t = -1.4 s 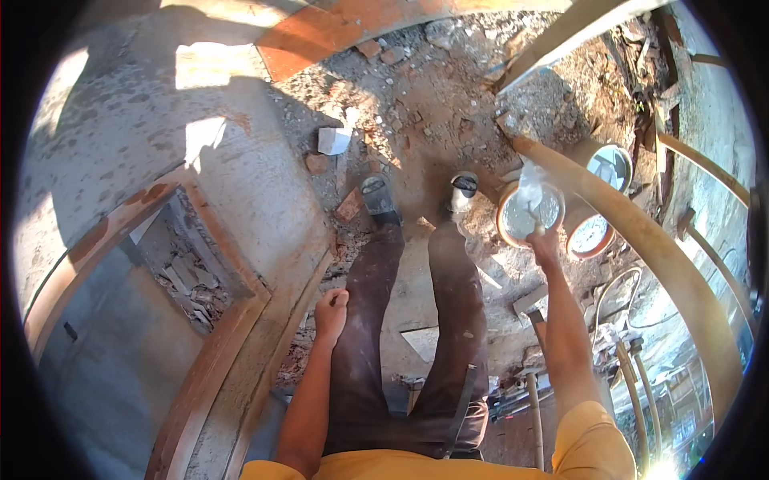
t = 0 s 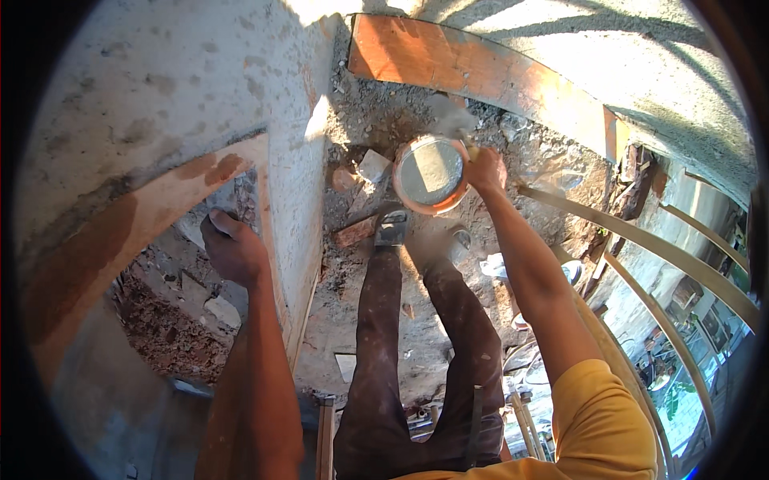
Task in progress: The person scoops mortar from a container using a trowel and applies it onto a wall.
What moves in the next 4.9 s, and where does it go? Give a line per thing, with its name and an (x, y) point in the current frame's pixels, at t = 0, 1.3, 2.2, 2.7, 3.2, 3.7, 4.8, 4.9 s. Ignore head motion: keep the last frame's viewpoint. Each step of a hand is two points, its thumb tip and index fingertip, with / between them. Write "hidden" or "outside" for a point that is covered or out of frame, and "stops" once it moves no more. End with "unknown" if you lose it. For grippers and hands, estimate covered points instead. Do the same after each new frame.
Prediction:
steel trowel with wooden handle: (457, 127) (445, 144) (436, 149) (494, 171) (526, 155) (437, 129) (440, 172) (431, 178)
small white block: (374, 166) (374, 166) (374, 166) (359, 123) hidden hidden hidden hidden
left hand: (214, 209)/(215, 215) (190, 230)/(179, 222) (350, 185)/(346, 151) (357, 121)/(343, 100) (484, 90)/(487, 63) (172, 225)/(148, 222) (231, 172)/(180, 181) (233, 170)/(180, 175)
right hand: (469, 161)/(473, 158) (462, 184)/(459, 171) (457, 177)/(460, 168) (493, 208)/(503, 194) (511, 195)/(521, 183) (446, 158)/(450, 146) (454, 189)/(462, 190) (440, 186)/(445, 186)

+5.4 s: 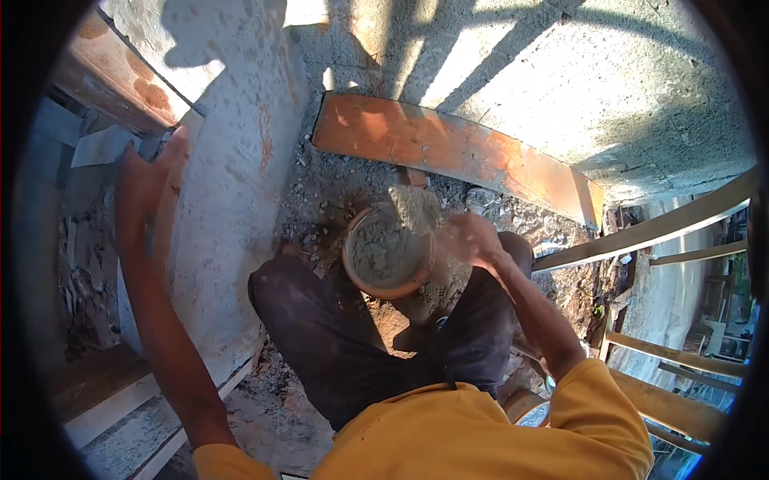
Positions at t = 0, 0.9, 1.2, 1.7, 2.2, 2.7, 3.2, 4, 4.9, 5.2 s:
steel trowel with wooden handle: (423, 216) (431, 181) (403, 252) (391, 192) (407, 143) (398, 242) (403, 48) (403, 245) (423, 124) (397, 246)
left hand: (183, 133)/(145, 138) (194, 131)/(166, 153) (200, 127)/(170, 144) (203, 128)/(177, 149) (190, 137)/(166, 156) (193, 129)/(167, 150) (205, 125)/(163, 144) (197, 130)/(159, 149) stops
right hand: (444, 236)/(453, 234) (457, 176)/(457, 175) (424, 260)/(425, 254) (421, 192)/(429, 186) (437, 140)/(448, 141) (430, 256)/(432, 250) (446, 47)/(445, 57) (428, 263)/(430, 252) (452, 125)/(460, 128) (421, 267)/(420, 257)

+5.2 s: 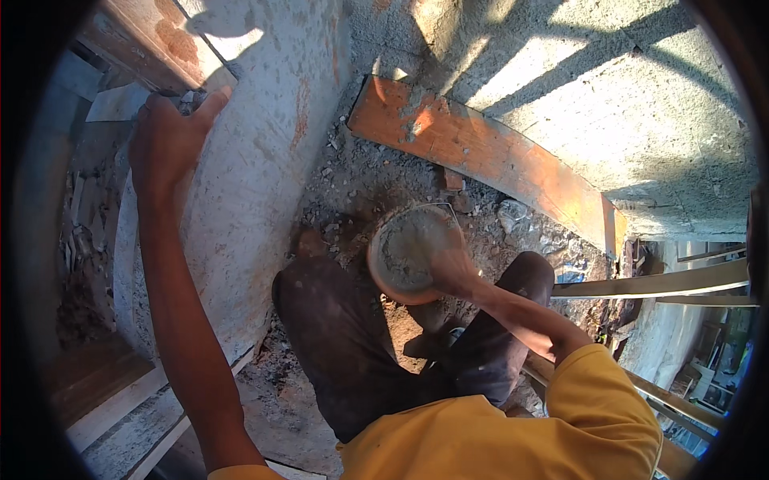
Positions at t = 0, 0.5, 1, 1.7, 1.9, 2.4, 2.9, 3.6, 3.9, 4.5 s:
steel trowel with wooden handle: (421, 246) (418, 188) (452, 131) (460, 228) (478, 175) (466, 153) (470, 119) (430, 231) (433, 227) outside
left hand: (224, 92)/(169, 110) (222, 93)/(177, 118) (221, 96)/(177, 118) (225, 93)/(172, 110) (229, 93)/(172, 105) (224, 90)/(180, 103) (234, 85)/(188, 102) (218, 88)/(183, 109) (227, 87)/(177, 103) (233, 94)/(174, 98)
right hand: (442, 271)/(443, 261) (459, 198)/(464, 196) (487, 142)/(495, 150) (481, 253)/(481, 243) (523, 204)/(535, 201) (506, 169)/(517, 166) (504, 123)/(509, 128) (446, 263)/(443, 254) (467, 243)/(471, 234) outside

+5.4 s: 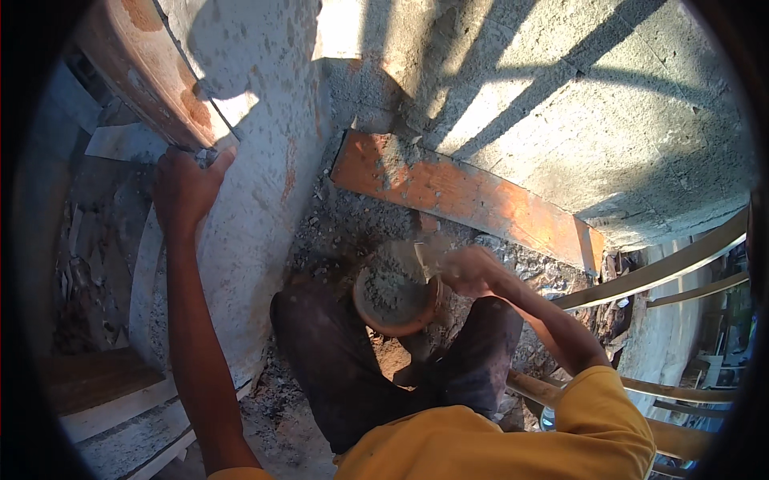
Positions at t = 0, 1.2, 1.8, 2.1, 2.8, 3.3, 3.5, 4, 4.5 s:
steel trowel with wooden handle: (429, 258) (398, 299) (466, 161) outside (412, 280) (459, 134) outside (412, 274) (401, 221)
left hand: (231, 153)/(183, 158) (232, 150)/(186, 154) (226, 160)/(176, 160) (238, 152)/(190, 151) (238, 150)/(189, 152) (237, 148)/(187, 151) (244, 144)/(197, 145) (235, 148)/(186, 152) (236, 150)/(185, 151)
right hand: (446, 276)/(449, 271) (418, 315)/(422, 309) (523, 167)/(532, 174) outside (440, 298)/(436, 286) (511, 131)/(510, 135) outside/(540, 4) (427, 295)/(429, 288) (441, 240)/(443, 228)

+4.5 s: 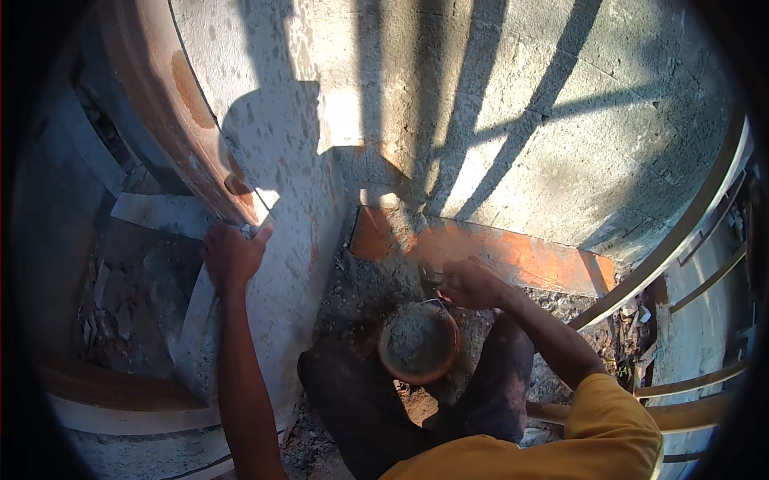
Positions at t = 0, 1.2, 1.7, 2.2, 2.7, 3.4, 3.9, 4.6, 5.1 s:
steel trowel with wooden handle: (411, 280) hidden (424, 281) (393, 209) (423, 96) (425, 349) (436, 224) (448, 254) (422, 352)
right hand: (446, 290)/(447, 280) (438, 342)/(440, 335) (438, 292)/(437, 285) (439, 210)/(439, 206) (432, 117)/(425, 126) (438, 357)/(442, 352) (490, 228)/(495, 227) (476, 253)/(471, 244) (439, 358)/(442, 357)

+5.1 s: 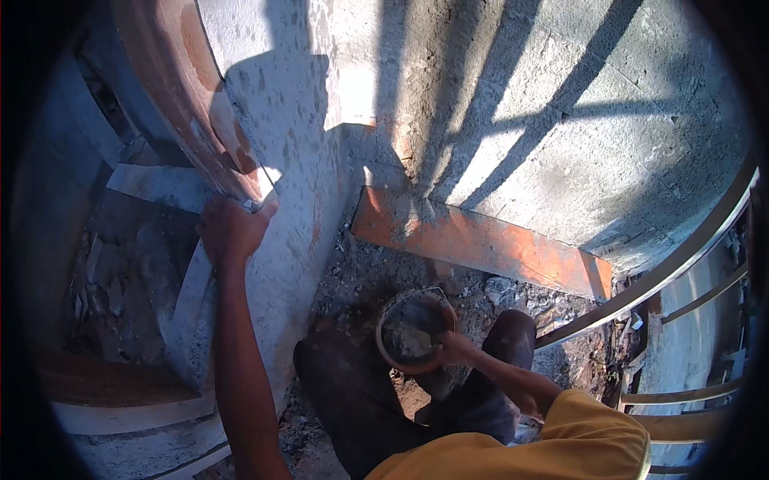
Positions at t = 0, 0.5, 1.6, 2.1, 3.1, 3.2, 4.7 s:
steel trowel with wooden handle: (418, 342) (412, 155) (425, 324) (412, 266) (416, 290) (424, 302) (447, 264)
right hand: (434, 349)/(438, 348) (463, 171)/(470, 172) (436, 341)/(437, 332) (440, 284)/(449, 279) (430, 287)/(429, 294) (437, 302)/(437, 308) (470, 278)/(479, 279)

